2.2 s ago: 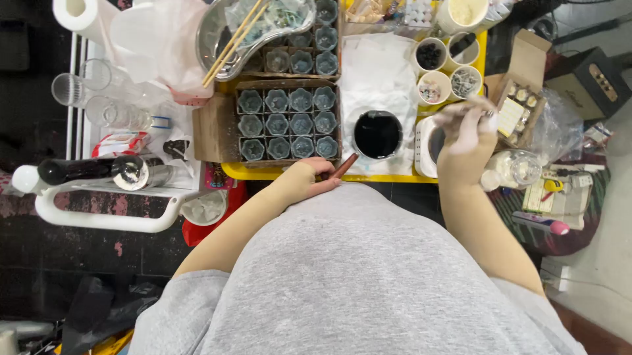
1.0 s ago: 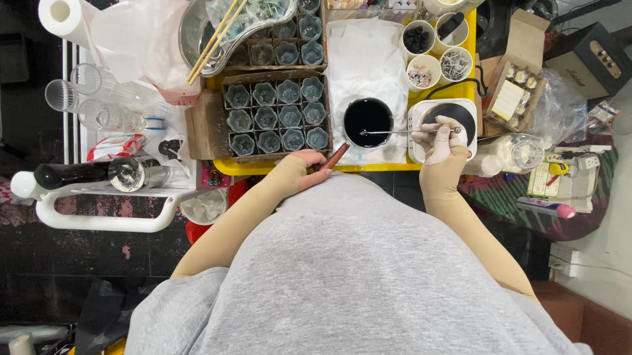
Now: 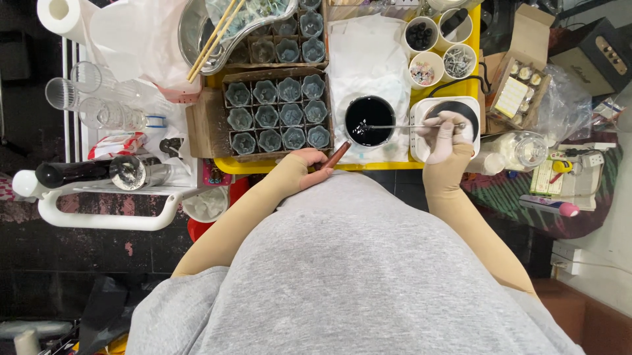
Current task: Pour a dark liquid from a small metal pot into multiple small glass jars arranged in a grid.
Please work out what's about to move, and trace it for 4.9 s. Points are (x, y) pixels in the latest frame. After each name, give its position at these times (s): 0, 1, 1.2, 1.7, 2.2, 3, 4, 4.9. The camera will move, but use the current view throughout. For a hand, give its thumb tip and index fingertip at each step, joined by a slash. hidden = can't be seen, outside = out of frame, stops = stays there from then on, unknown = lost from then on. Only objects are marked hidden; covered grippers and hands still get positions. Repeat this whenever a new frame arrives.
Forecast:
long thin metal stirring spoon: (409, 126) (405, 121) (412, 126) (378, 131) (397, 109) (379, 133) (422, 131) (428, 134)
left hand: (331, 174)/(326, 169) (332, 174)/(327, 170) (332, 175)/(328, 170) (333, 175)/(328, 172) (331, 176)/(326, 172) (332, 177)/(327, 173) (346, 161)/(333, 162) (338, 153)/(337, 163)
right hand: (448, 122)/(440, 117) (443, 109)/(435, 107) (438, 114)/(430, 111) (393, 130)/(388, 128) (409, 98)/(406, 92) (390, 126)/(383, 123) (459, 133)/(453, 125) (472, 143)/(468, 134)

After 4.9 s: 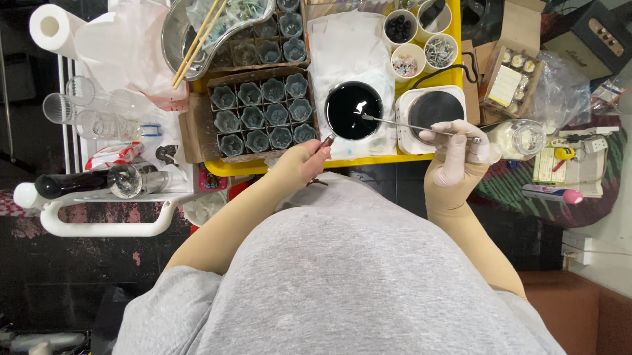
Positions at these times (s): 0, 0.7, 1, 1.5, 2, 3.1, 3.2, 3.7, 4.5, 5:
small metal pot with brown handle: (354, 110) (280, 99) (259, 97) (253, 95) (256, 95) (259, 94) stops
long thin metal stirring spoon: (415, 127) (345, 98) (312, 91) (284, 94) (284, 88) (285, 93) stops
left hand: (328, 151)/(328, 160) (272, 146)/(275, 154) (258, 144)/(262, 151) (258, 141)/(260, 149) (259, 140)/(265, 146) (263, 139)/(268, 145) stops
right hand: (459, 133)/(455, 124) (375, 89)/(368, 83) (315, 88)/(311, 81) (289, 97)/(285, 93) (290, 89)/(286, 83) (288, 97)/(286, 91) (289, 96)/(285, 91) (290, 98)/(285, 92) (292, 96)/(288, 89) (291, 94)/(288, 88)

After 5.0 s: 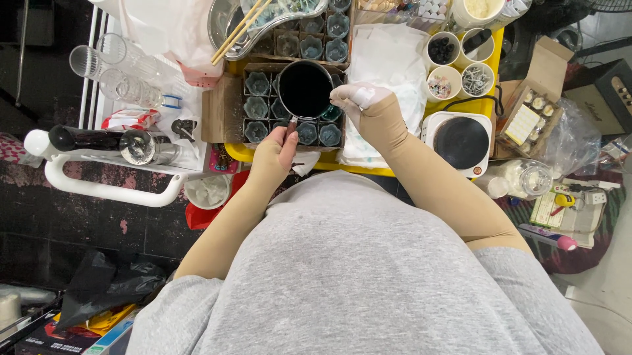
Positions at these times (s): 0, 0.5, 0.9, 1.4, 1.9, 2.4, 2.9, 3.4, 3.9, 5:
small metal pot with brown handle: (304, 90) (304, 91) (297, 91) (299, 110) (302, 113) (304, 113) (306, 114) (307, 112) (307, 112) (299, 84)
long thin metal stirring spoon: (333, 100) (335, 96) (344, 101) (327, 124) (328, 124) (327, 125) (328, 124) (328, 123) (332, 120) (336, 70)
left hand: (296, 134)/(293, 144) (295, 134)/(298, 141) (284, 136)/(288, 142) (286, 154)/(290, 160) (290, 156)/(292, 162) (292, 157)/(293, 162) (293, 157)/(295, 160) (293, 156)/(294, 159) (293, 155)/(296, 160) (291, 131)/(295, 138)
right hand: (336, 102)/(335, 95) (339, 99)/(337, 93) (350, 102)/(350, 95) (333, 127)/(329, 121) (331, 127)/(329, 122) (332, 127)/(329, 121) (331, 126)/(330, 121) (334, 126)/(329, 121) (335, 122)/(334, 115) (348, 72)/(348, 63)

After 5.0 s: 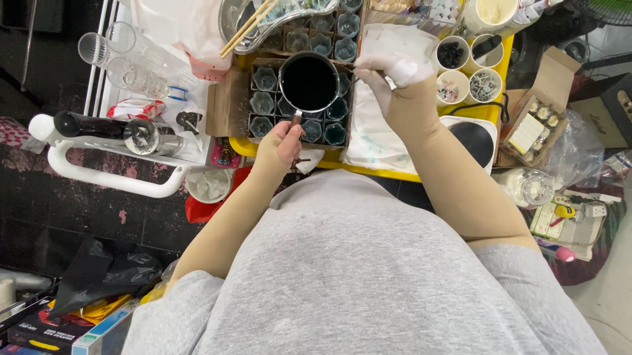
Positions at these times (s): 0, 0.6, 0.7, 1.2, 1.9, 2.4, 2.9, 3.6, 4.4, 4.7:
small metal pot with brown handle: (309, 82) (308, 76) (307, 75) (311, 71) (311, 71) (312, 69) (311, 70) (299, 71) (283, 74) (283, 71)
long thin metal stirring spoon: (350, 68) (336, 70) (335, 71) (336, 75) (337, 74) (338, 71) (337, 72) (334, 63) (309, 74) (308, 73)
left hand: (298, 128)/(302, 135) (301, 123)/(305, 127) (302, 122)/(305, 127) (305, 118)/(306, 121) (305, 118)/(303, 120) (305, 117)/(304, 117) (304, 118)/(302, 118) (292, 117)/(297, 122) (282, 120)/(285, 123) (281, 118)/(282, 122)
right hand: (362, 72)/(363, 62) (343, 72)/(340, 65) (342, 73)/(339, 67) (340, 77)/(339, 69) (342, 76)/(340, 68) (341, 73)/(340, 66) (340, 75)/(339, 67) (341, 61)/(339, 53) (315, 72)/(311, 68) (314, 72)/(308, 67)

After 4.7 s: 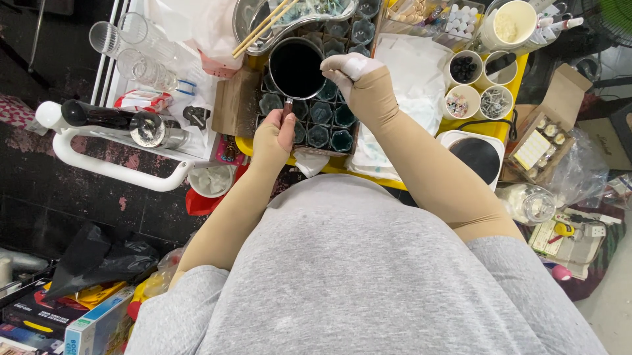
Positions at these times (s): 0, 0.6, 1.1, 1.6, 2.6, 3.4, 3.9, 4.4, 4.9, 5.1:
small metal pot with brown handle: (297, 68) (299, 68) (301, 67) (300, 66) (283, 86) (289, 90) (292, 91) stops
long thin metal stirring spoon: (324, 72) (323, 71) (326, 70) (326, 69) (314, 100) stops
left hand: (292, 116)/(292, 119) (293, 116)/(292, 117) (295, 115)/(293, 115) (295, 115)/(293, 115) (276, 133)/(281, 136) (282, 137)/(285, 137) (285, 137)/(287, 136) stops
right hand: (330, 72)/(325, 66) (330, 72)/(325, 64) (332, 70)/(329, 63) (334, 70)/(328, 63) (322, 100)/(315, 95) stops

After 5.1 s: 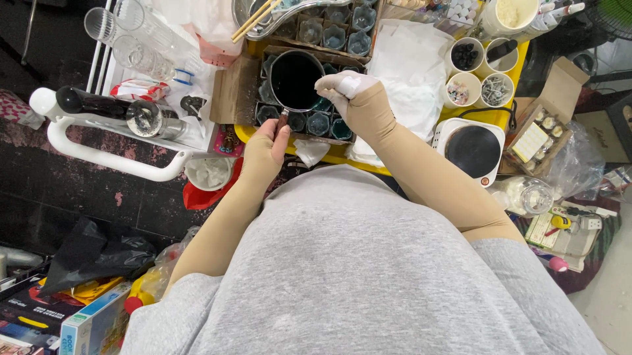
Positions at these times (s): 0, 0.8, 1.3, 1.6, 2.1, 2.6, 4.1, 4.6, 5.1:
small metal pot with brown handle: (296, 80) (296, 81) (285, 82) (284, 94) (291, 102) (294, 102) (298, 103) (294, 101) (275, 99)
long thin metal stirring spoon: (318, 91) (322, 88) (330, 93) (318, 118) (315, 120) (315, 117) (317, 116) (321, 108) (313, 101)
left hand: (287, 128)/(287, 128) (288, 128)/(291, 130) (276, 128)/(282, 132) (275, 140)/(281, 142) (280, 148)/(283, 147) (280, 148)/(283, 148) (283, 147)/(281, 145) (279, 145)/(285, 146) (267, 146)/(274, 147)
right hand: (327, 91)/(319, 86) (329, 89)/(323, 82) (345, 94)/(338, 89) (327, 119)/(321, 114) (321, 121)/(317, 115) (321, 117)/(317, 111) (323, 116)/(319, 111) (326, 111)/(325, 105) (320, 100)/(319, 94)

